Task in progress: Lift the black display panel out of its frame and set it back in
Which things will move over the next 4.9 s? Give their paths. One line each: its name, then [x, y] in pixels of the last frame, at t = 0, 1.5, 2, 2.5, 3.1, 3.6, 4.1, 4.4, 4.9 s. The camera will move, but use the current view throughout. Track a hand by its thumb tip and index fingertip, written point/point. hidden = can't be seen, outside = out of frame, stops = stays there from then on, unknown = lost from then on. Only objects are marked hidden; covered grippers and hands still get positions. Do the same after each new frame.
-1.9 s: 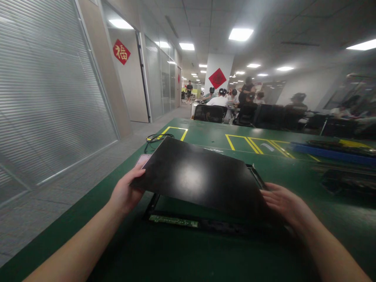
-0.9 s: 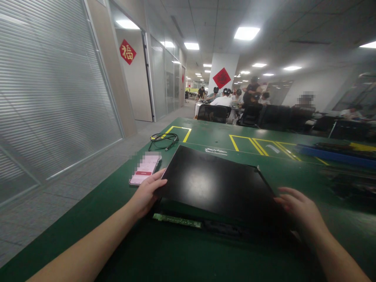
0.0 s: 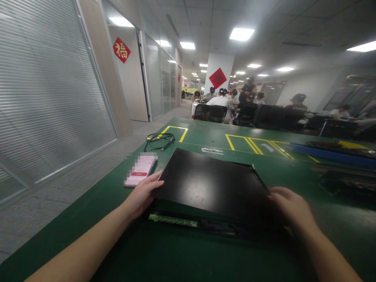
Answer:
left hand: [168, 183]/[171, 170] [167, 184]/[170, 169] [167, 182]/[168, 172] [163, 189]/[168, 179] [166, 192]/[168, 180] [168, 194]/[168, 181] [165, 205]/[170, 185] [160, 212]/[172, 191] [162, 210]/[176, 196]

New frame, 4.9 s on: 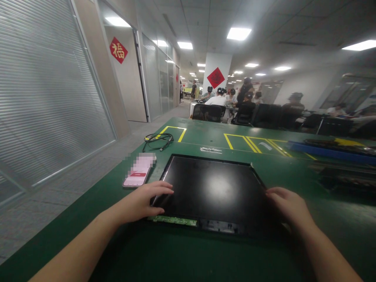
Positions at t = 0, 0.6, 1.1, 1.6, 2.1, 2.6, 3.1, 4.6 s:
left hand: [161, 210]/[175, 196] [165, 201]/[171, 186] [165, 192]/[166, 180] [158, 188]/[166, 179] [160, 183]/[167, 176] [161, 184]/[164, 174] [163, 182]/[164, 174] [169, 182]/[170, 169]

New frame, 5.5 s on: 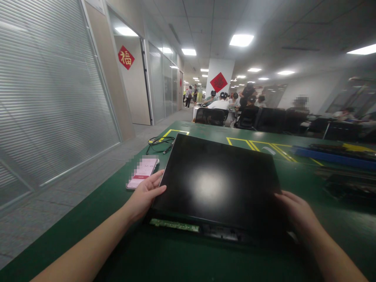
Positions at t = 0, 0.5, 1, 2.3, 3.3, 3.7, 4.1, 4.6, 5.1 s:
left hand: [170, 187]/[170, 169] [172, 190]/[173, 173] [172, 194]/[174, 174] [171, 197]/[174, 176] [172, 197]/[175, 179] [171, 197]/[173, 178] [170, 196]/[174, 178] [170, 197]/[175, 179] [171, 196]/[173, 175]

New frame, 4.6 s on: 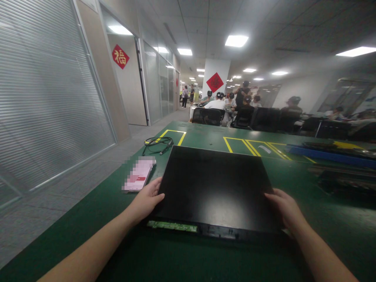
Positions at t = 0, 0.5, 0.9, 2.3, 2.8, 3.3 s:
left hand: [168, 198]/[172, 180] [169, 197]/[170, 176] [168, 200]/[173, 181] [170, 202]/[174, 189] stops

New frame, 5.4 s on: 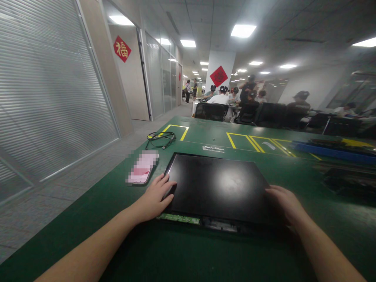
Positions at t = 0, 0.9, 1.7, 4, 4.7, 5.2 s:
left hand: [172, 195]/[176, 184] [171, 195]/[177, 184] [171, 195]/[176, 184] [170, 193]/[173, 181] [161, 186]/[169, 180] [163, 181]/[165, 170]

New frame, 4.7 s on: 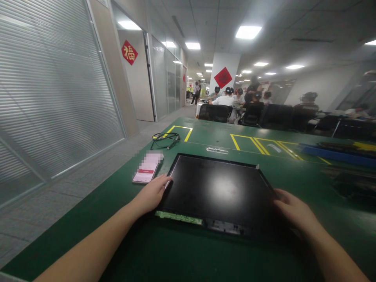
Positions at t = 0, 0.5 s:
left hand: [165, 186]/[173, 180] [167, 181]/[170, 170]

